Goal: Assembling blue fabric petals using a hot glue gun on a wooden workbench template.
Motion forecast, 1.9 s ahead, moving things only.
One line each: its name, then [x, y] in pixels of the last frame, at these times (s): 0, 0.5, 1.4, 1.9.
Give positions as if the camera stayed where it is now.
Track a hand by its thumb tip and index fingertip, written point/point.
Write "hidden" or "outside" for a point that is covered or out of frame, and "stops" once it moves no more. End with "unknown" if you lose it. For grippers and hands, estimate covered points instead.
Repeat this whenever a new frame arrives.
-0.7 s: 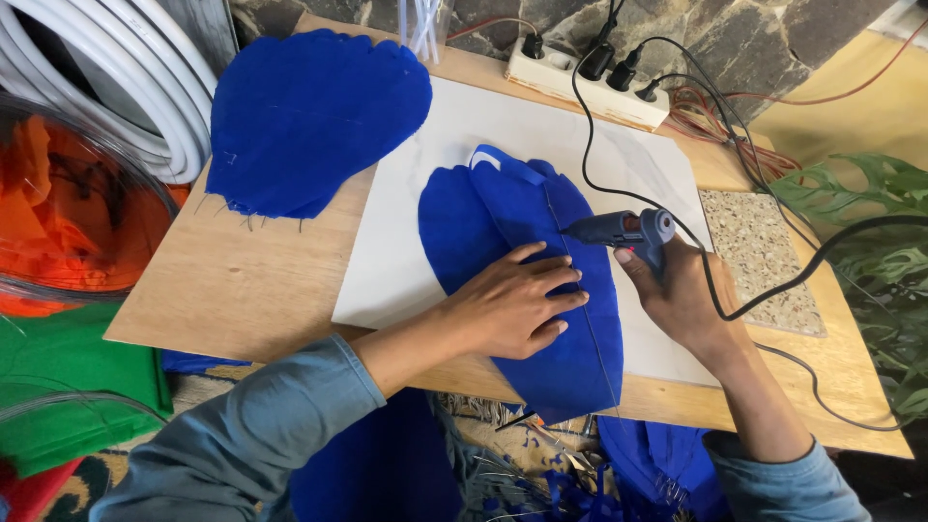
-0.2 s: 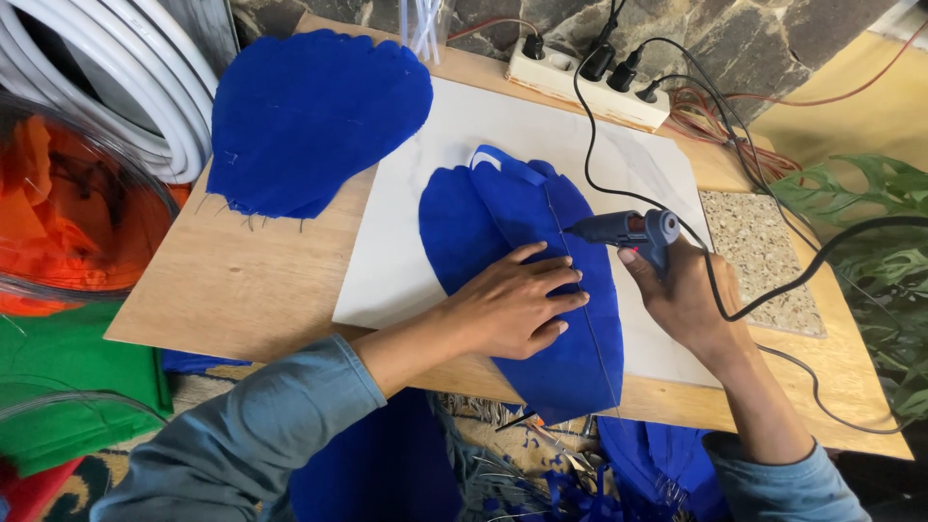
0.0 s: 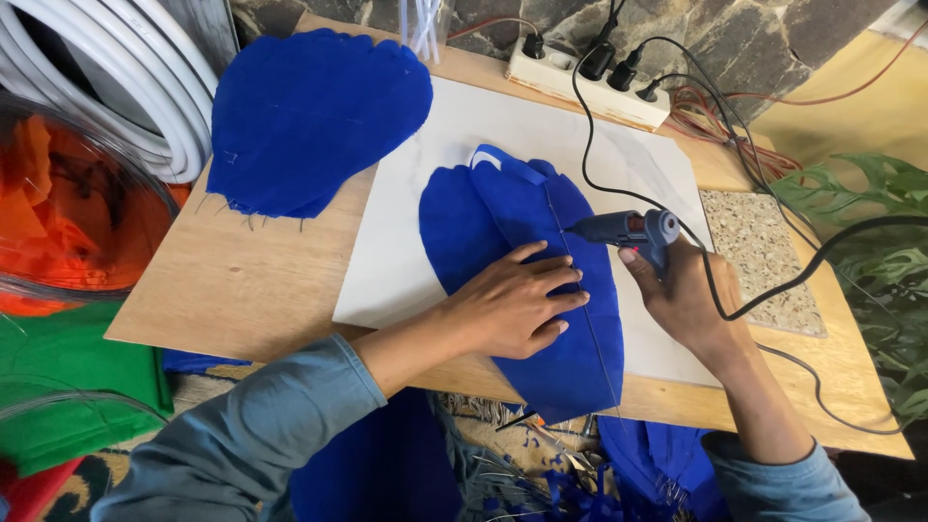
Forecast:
dark blue hot glue gun: [632, 231] [634, 236] [660, 240] [647, 255]
left hand: [562, 324]/[581, 300] [563, 323]/[582, 300] [565, 347]/[588, 304] [568, 347]/[587, 304]
right hand: [622, 247]/[658, 267] [620, 250]/[652, 274] [655, 261]/[656, 248] [646, 280]/[678, 281]

